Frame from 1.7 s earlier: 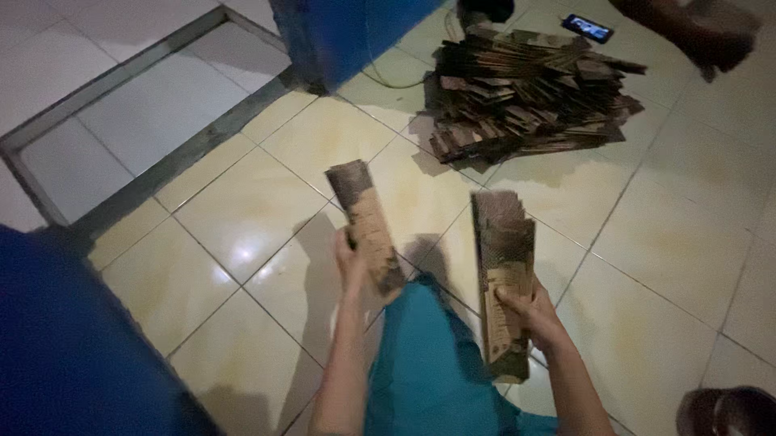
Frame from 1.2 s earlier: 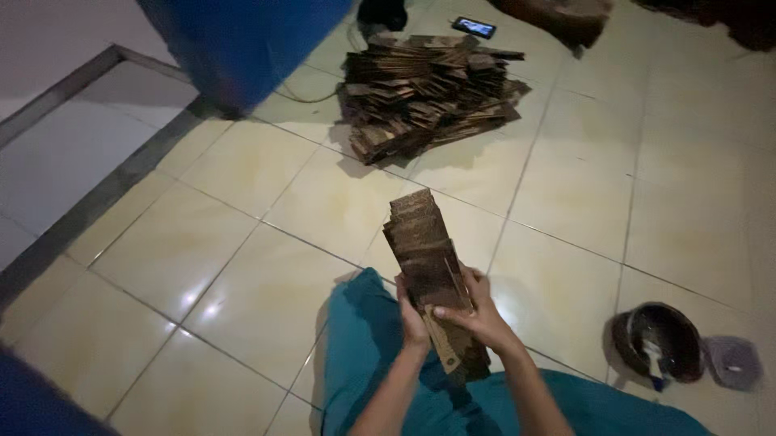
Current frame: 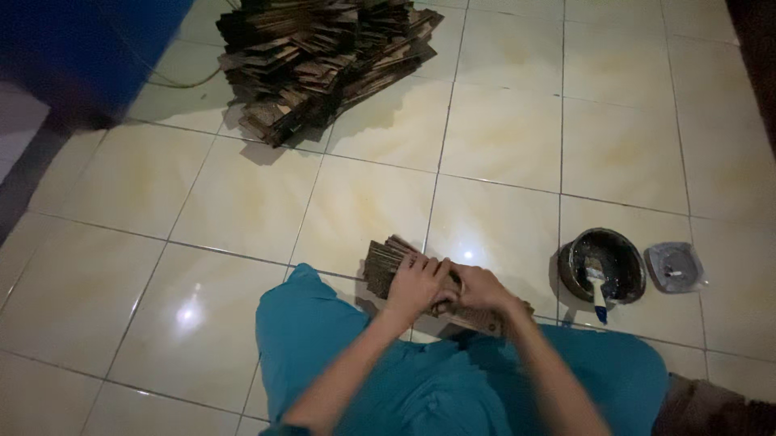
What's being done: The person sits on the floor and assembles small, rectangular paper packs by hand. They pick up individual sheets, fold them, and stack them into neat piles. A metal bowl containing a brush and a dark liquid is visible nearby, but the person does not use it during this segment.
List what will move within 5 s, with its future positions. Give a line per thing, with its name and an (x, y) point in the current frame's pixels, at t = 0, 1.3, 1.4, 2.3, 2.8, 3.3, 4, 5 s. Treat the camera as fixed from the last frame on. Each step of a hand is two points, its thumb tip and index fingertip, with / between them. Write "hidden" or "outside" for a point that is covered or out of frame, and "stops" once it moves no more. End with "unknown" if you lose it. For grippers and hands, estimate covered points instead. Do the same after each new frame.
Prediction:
stack of brown printed paper sleeves: (439, 291) (438, 283) (437, 279) (443, 279) (442, 279) (452, 277) (445, 277) (441, 288)
left hand: (455, 294)/(448, 257) (455, 269)/(453, 247) (462, 267)/(458, 245) (448, 259)/(453, 236) (429, 249)/(430, 230) (436, 256)/(437, 234) (430, 261)/(429, 234) (419, 306)/(433, 267)
right hand: (453, 307)/(449, 271) (468, 264)/(470, 268) (465, 267)/(468, 264) (463, 256)/(465, 255) (461, 250)/(461, 252) (446, 248)/(451, 241) (469, 268)/(475, 254) (456, 311)/(454, 272)

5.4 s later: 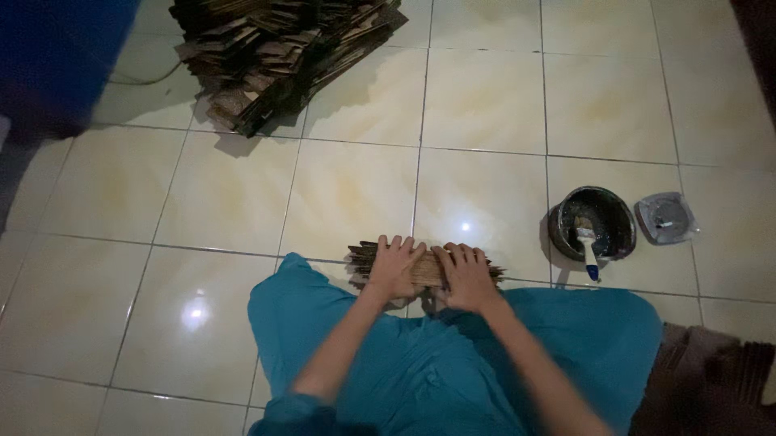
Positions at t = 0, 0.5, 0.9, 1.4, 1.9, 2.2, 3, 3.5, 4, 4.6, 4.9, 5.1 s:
left hand: (421, 289)/(420, 245) (424, 284)/(426, 245) (397, 235)/(388, 207) (432, 278)/(428, 236) (420, 269)/(424, 255) (402, 269)/(409, 248) (389, 266)/(384, 245) (408, 276)/(386, 227) (391, 276)/(377, 233) (423, 283)/(427, 253) stops
right hand: (435, 289)/(436, 248) (448, 279)/(438, 247) (440, 281)/(439, 243) (447, 281)/(440, 245) (443, 270)/(436, 253) (446, 269)/(438, 254) (477, 276)/(471, 256) (480, 281)/(482, 244) (450, 272)/(447, 243) (450, 276)/(441, 251) (443, 280)/(439, 245) (462, 274)/(461, 262)

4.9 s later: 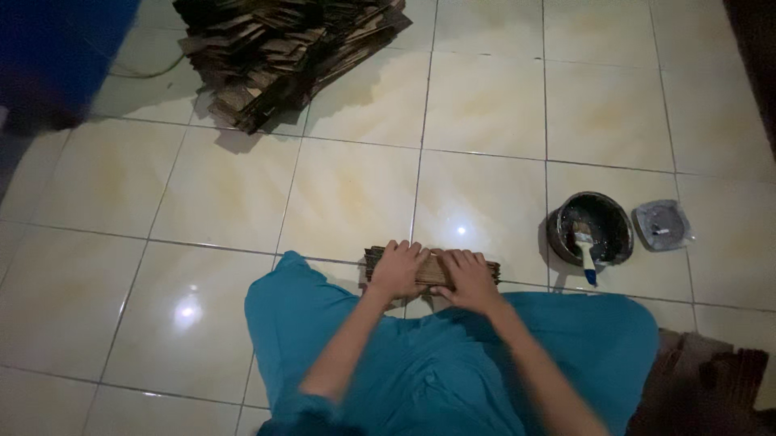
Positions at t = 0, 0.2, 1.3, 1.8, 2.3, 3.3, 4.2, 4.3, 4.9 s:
stack of brown printed paper sleeves: (432, 269) (435, 273) (434, 278) (434, 274) (428, 292) stops
single brown printed kebab sleeve: hidden hidden hidden hidden (442, 244) (396, 274) (395, 274) (393, 274) (423, 267)
left hand: (425, 289)/(424, 252) (422, 291)/(423, 253) (423, 299)/(430, 240) (438, 307)/(440, 244) (440, 273)/(433, 255) (374, 284)/(435, 261) (368, 285)/(436, 271) (366, 286)/(437, 270) (423, 287)/(403, 254)
right hand: (441, 284)/(438, 249) (460, 279)/(460, 267) (461, 286)/(462, 275) (468, 281)/(465, 270) (479, 273)/(475, 263) (423, 339)/(423, 319) (409, 349)/(414, 325) (408, 349)/(415, 327) (445, 305)/(446, 281)

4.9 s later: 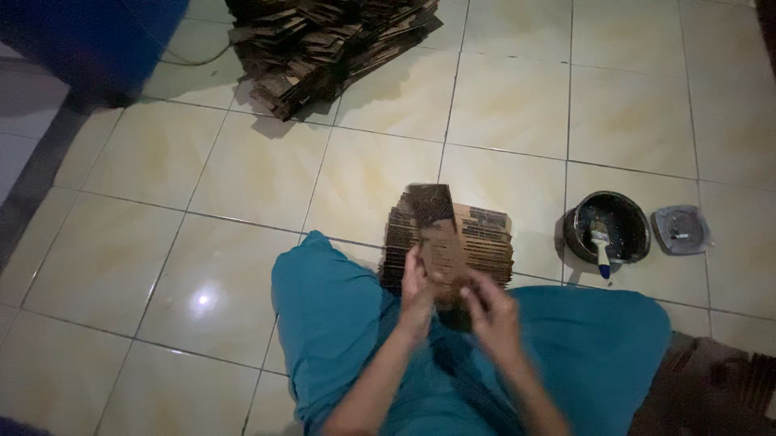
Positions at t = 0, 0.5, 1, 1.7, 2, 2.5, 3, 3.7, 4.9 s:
stack of brown printed paper sleeves: (453, 249) (454, 243) (458, 226) (462, 240) (458, 244) (456, 239) (458, 248) (450, 229) (467, 222)
single brown printed kebab sleeve: (443, 252) (514, 194) hidden hidden hidden hidden hidden hidden hidden
left hand: (442, 270)/(424, 240) (432, 284)/(454, 239) (436, 242)/(446, 203) (432, 271)/(452, 231) (439, 274)/(450, 233) (419, 266)/(411, 221) (444, 282)/(457, 215) (399, 263)/(423, 212) (390, 263)/(417, 212)
right hand: (463, 289)/(465, 267) (541, 216)/(543, 204) (460, 278)/(467, 258) (478, 270)/(458, 226) (465, 271)/(462, 235) (479, 276)/(489, 236) (477, 267)/(497, 241) (494, 260)/(505, 238) (507, 252)/(511, 241)

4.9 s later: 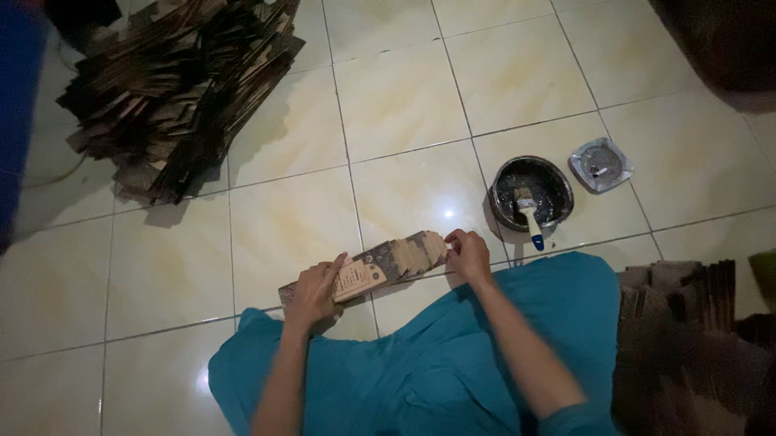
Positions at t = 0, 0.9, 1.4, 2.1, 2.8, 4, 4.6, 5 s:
left hand: (339, 312)/(344, 253) (339, 320)/(341, 256) (335, 315)/(338, 255) (335, 309)/(334, 255) (336, 311)/(332, 256) (325, 314)/(320, 262) stops
right hand: (449, 253)/(449, 241) (448, 253)/(448, 241) (444, 257)/(441, 246) (439, 254)/(434, 245) (435, 259)/(433, 245) (433, 260)/(428, 246) (431, 259)/(426, 245) (430, 263)/(423, 250)

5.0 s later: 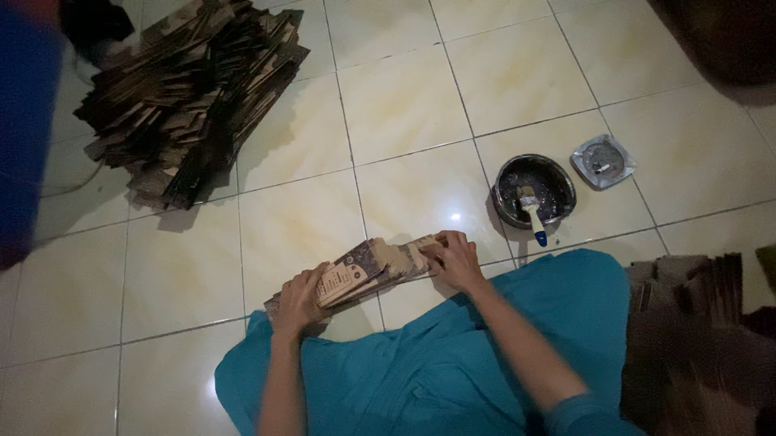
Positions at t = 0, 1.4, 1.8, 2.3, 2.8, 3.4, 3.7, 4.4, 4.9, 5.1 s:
stack of brown printed paper sleeves: (363, 272) (357, 275) (356, 276) (356, 276) (355, 276) (358, 275) (352, 277) (355, 277) (352, 282) (349, 282)
left hand: (330, 314)/(324, 263) (322, 313)/(320, 265) (317, 319)/(316, 266) (317, 328)/(317, 269) (319, 323)/(316, 268) (324, 315)/(322, 267) (312, 313)/(311, 267) (319, 323)/(317, 268) (334, 316)/(329, 265) (335, 315)/(335, 266)
right hand: (432, 263)/(425, 251) (426, 266)/(413, 250) (421, 270)/(414, 257) (421, 269)/(415, 257) (420, 269)/(416, 256) (420, 272)/(407, 254) (418, 274)/(407, 258) (413, 271)/(412, 252) (421, 284)/(404, 263) (423, 284)/(403, 266)

